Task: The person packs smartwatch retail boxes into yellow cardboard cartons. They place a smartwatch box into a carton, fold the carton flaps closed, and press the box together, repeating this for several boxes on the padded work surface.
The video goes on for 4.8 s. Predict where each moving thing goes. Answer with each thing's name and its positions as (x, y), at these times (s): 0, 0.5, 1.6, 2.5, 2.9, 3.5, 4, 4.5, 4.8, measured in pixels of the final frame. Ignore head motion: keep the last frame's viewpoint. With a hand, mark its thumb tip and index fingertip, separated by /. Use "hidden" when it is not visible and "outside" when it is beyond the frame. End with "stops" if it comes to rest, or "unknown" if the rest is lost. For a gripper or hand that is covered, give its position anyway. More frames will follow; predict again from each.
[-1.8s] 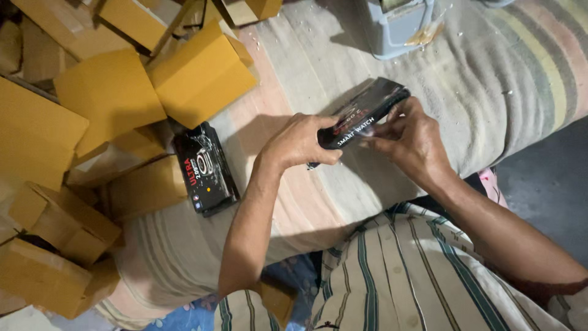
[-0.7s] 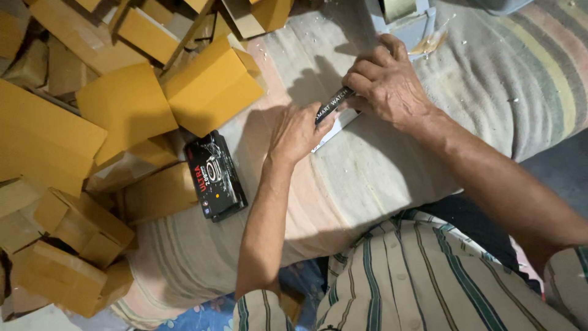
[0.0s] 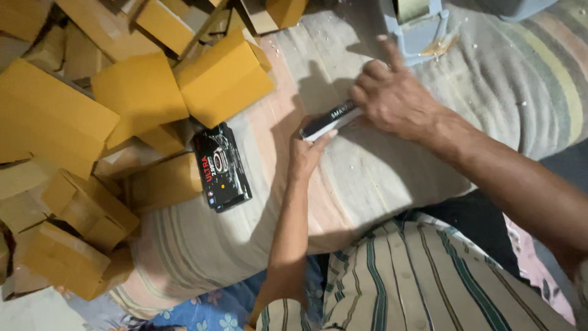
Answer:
black smartwatch box: (345, 109) (353, 108) (369, 128) (366, 132) (370, 127) (374, 190) (396, 210) (401, 209) (407, 209)
left hand: (333, 131)/(326, 115) (334, 130)/(328, 116) (305, 174)/(292, 159) (313, 173)/(294, 154) (394, 161)/(364, 91) (352, 205)/(368, 153) (386, 194)/(394, 187) (393, 195)/(400, 192) (401, 200)/(406, 197)
right hand: (361, 113)/(362, 96) (348, 114)/(350, 107) (329, 171)/(336, 124) (366, 133)/(387, 86) (448, 142)/(459, 103) (391, 175)/(392, 143) (407, 162)/(399, 163) (414, 155)/(404, 162) (424, 175)/(413, 163)

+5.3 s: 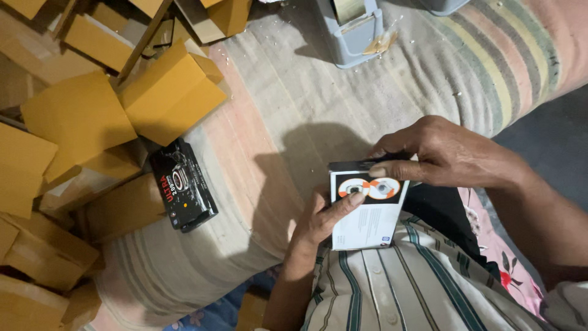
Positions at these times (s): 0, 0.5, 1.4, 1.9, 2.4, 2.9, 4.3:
black smartwatch box: (367, 203) (364, 146) (364, 142) (364, 142) (363, 145) (354, 167) (338, 167)
left hand: (357, 197)/(365, 190) (284, 177)/(287, 154) (329, 184)/(329, 165) (323, 185)/(328, 179) (312, 181)/(324, 182) (356, 229)/(313, 166) (276, 195)/(266, 164)
right hand: (381, 177)/(369, 161) (398, 125)/(393, 108) (414, 109)/(403, 97) (418, 110)/(409, 97) (420, 112)/(411, 98) (395, 130)/(383, 131) (391, 150)/(382, 146)

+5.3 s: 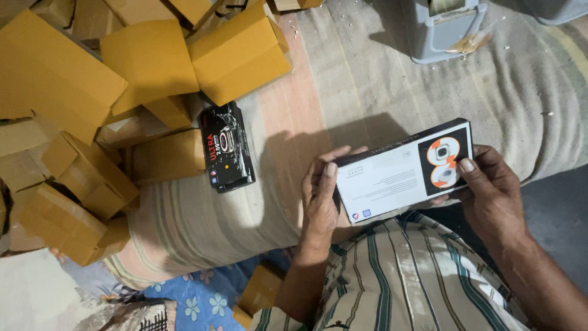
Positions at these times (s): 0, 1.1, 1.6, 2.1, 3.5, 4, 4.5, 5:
black smartwatch box: (404, 172) (379, 162) (379, 128) (377, 127) (342, 118) (220, 140) (219, 145) (219, 146)
left hand: (329, 167)/(345, 152) (321, 173)/(320, 159) (361, 185)/(311, 141) (359, 176)/(316, 139) (345, 165)/(322, 121) (245, 153)/(207, 144) (243, 161)/(201, 139) (243, 161)/(202, 142)
right hand: (464, 160)/(456, 153) (450, 153)/(431, 141) (385, 143)/(404, 94) (348, 128)/(352, 93) (432, 124)/(440, 83) (422, 130)/(424, 104) (423, 130)/(422, 107) (422, 129)/(423, 108)

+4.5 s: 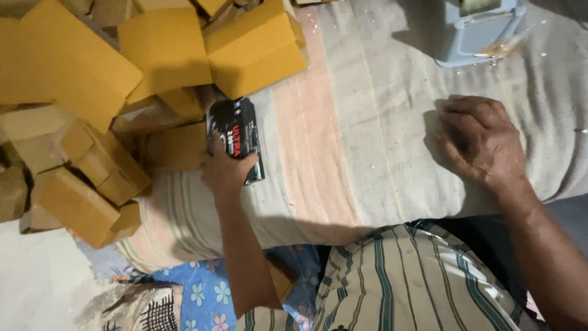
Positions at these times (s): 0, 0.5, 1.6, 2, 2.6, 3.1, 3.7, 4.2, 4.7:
black smartwatch box: hidden hidden outside outside (402, 166) (413, 183) (415, 178) (419, 171) (416, 180)
left hand: (254, 157)/(213, 133) (253, 157)/(213, 135) (368, 163)/(363, 146) (398, 171)/(406, 157) (374, 175)/(383, 171) (383, 194)/(389, 185) (394, 201)/(395, 188) (385, 201)/(388, 188) (362, 192)/(376, 190)
right hand: (443, 139)/(444, 115) (442, 138)/(445, 116) outside outside (442, 184)/(423, 181) (453, 184)/(432, 191) (452, 176)/(431, 174) (433, 166)/(426, 156) (437, 178)/(430, 170)

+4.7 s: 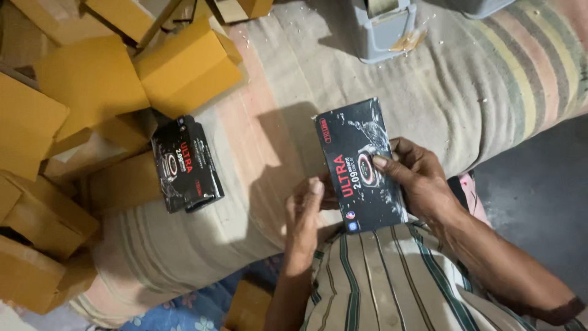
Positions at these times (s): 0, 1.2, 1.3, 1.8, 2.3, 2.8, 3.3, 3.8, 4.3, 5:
black smartwatch box: (361, 166) (364, 165) (366, 165) (377, 161) (345, 163) (341, 167) (344, 163) (342, 157) (320, 168) (342, 172)
left hand: (314, 187)/(329, 183) (268, 188)/(291, 174) (271, 188)/(294, 175) (305, 186)/(315, 160) (325, 186)/(341, 159) (314, 165)/(329, 164) (313, 173)/(319, 165) (333, 176)/(329, 165) (287, 179)/(334, 144) (326, 176)/(331, 168)
right hand: (378, 161)/(372, 155) (445, 125)/(363, 137) (450, 129)/(365, 140) (454, 128)/(372, 136) (363, 165)/(360, 130) (373, 170)/(369, 147) (378, 173)/(370, 161) (378, 173)/(371, 158) (342, 265)/(314, 223) (358, 173)/(355, 164)

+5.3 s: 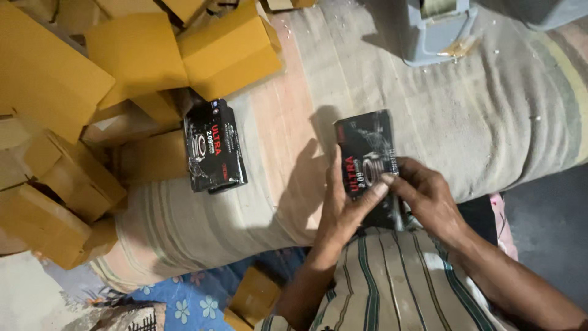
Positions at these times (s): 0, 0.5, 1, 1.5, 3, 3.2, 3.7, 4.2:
black smartwatch box: (369, 171) (349, 174) (340, 175) (347, 175) (267, 136) (267, 143) (376, 168) (374, 163)
left hand: (374, 185)/(344, 152) (313, 177)/(359, 151) (305, 176)/(358, 147) (310, 174)/(365, 146) (293, 164)/(255, 118) (294, 167)/(244, 120) (349, 175)/(340, 154) (384, 200)/(342, 155)
right hand: (387, 180)/(378, 173) (356, 257)/(340, 205) (417, 165)/(412, 140) (425, 159)/(409, 149) (410, 163)/(400, 155) (404, 164)/(393, 155) (400, 170)/(390, 170) (396, 173)/(394, 171)

